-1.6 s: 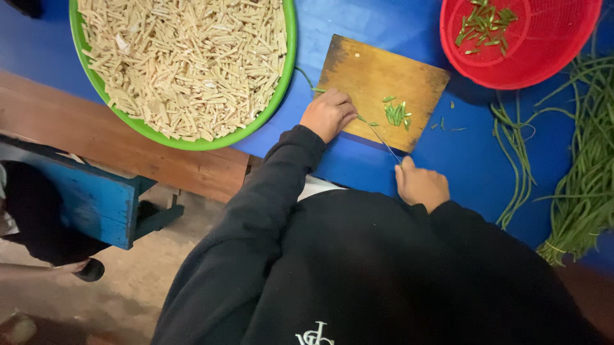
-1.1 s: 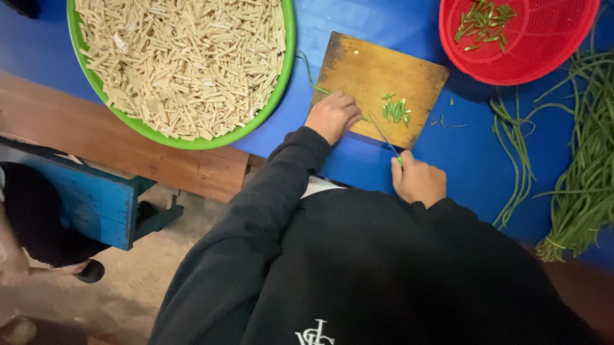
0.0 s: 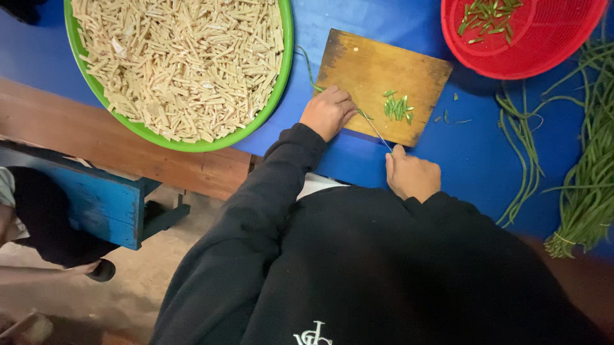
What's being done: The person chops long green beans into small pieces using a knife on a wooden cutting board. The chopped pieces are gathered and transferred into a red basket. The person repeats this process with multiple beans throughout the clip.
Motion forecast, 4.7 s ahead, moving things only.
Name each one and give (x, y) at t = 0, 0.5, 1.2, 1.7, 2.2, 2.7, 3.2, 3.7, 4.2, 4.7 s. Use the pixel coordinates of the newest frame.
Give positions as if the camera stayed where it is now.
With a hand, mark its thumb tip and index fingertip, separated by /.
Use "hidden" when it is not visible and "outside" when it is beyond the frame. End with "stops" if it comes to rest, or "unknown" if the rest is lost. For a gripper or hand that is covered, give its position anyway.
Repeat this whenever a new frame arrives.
right hand: (388, 156)/(399, 161) (395, 162)/(408, 161) (394, 158)/(405, 163) (392, 159)/(403, 162) (390, 157)/(401, 160) (385, 154)/(397, 158) (397, 165)/(411, 166) (391, 157)/(401, 160) stops

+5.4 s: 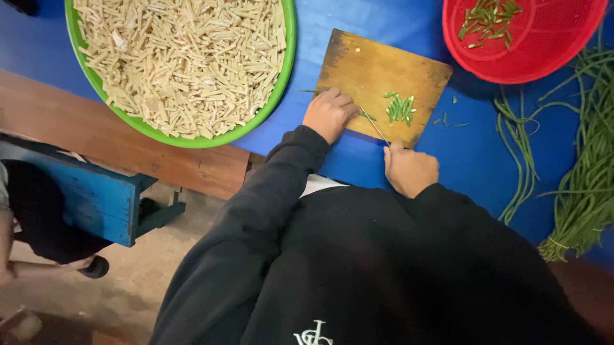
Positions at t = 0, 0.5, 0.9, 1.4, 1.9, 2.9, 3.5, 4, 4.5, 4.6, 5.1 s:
small knife with green handle: (379, 132) (398, 144) (390, 144) (390, 143) (379, 134) (390, 144) stops
long green bean: (328, 97) (335, 99) (341, 97) (346, 97) (344, 96) (354, 97) (352, 97) (346, 95) (350, 101) (352, 99) (355, 95)
right hand: (385, 149)/(399, 155) (397, 158)/(406, 159) (392, 160)/(404, 165) (396, 158)/(407, 163) (384, 153)/(397, 158) (395, 161)/(406, 165) stops

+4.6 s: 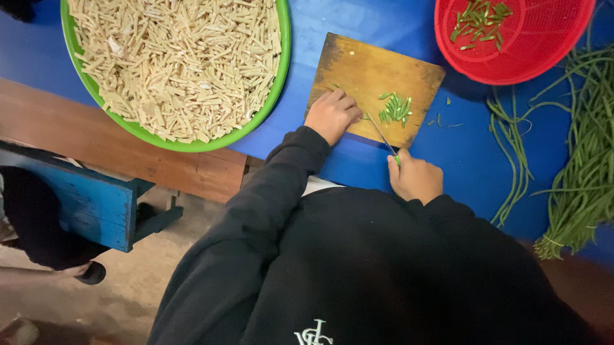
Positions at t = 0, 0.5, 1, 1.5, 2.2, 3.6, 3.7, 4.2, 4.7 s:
small knife with green handle: (388, 144) (386, 141) (385, 139) (382, 138) (391, 137) (380, 135) (380, 135) (381, 138) (375, 135)
long green bean: (346, 100) (349, 95) (351, 91) (350, 92) (346, 98) (356, 118) stops
left hand: (358, 119)/(357, 117) (351, 111)/(350, 110) (350, 112)/(350, 109) (349, 112)/(350, 110) (348, 110)/(347, 109) (361, 129)/(353, 117) (357, 122)/(354, 115) (353, 119)/(353, 119) (354, 119)/(352, 120)

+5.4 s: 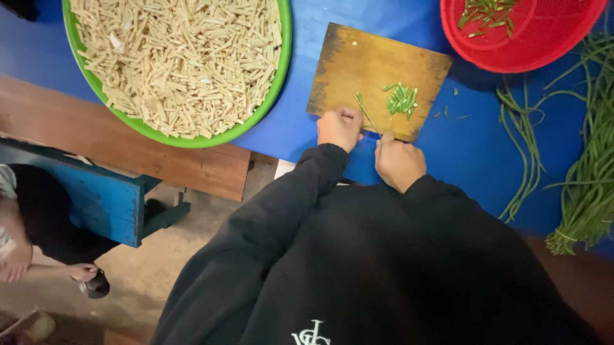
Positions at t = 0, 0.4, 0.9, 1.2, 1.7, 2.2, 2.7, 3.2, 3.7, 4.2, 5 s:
small knife with green handle: (371, 122) (384, 130) (380, 128) (379, 127) (378, 127) (378, 128) (374, 124) (382, 132) (379, 129) stops
long green bean: (361, 114) (361, 113) (357, 108) (361, 112) (362, 112) (362, 112) (362, 113) (350, 103) (355, 113) stops
left hand: (358, 114)/(358, 120) (361, 104)/(357, 106) (354, 113)/(353, 111) (356, 114)/(355, 115) (360, 115)/(360, 120) (360, 115)/(362, 122) (360, 114)/(361, 121) (352, 107)/(352, 112) (357, 120)/(349, 115) (357, 120)/(351, 122) (358, 121)/(355, 121)
right hand: (377, 143)/(388, 146) (387, 150)/(397, 152) (384, 151)/(396, 154) (384, 150)/(397, 154) (383, 150)/(395, 153) (383, 150)/(395, 153) (377, 145)/(390, 148) (384, 150)/(394, 153) stops

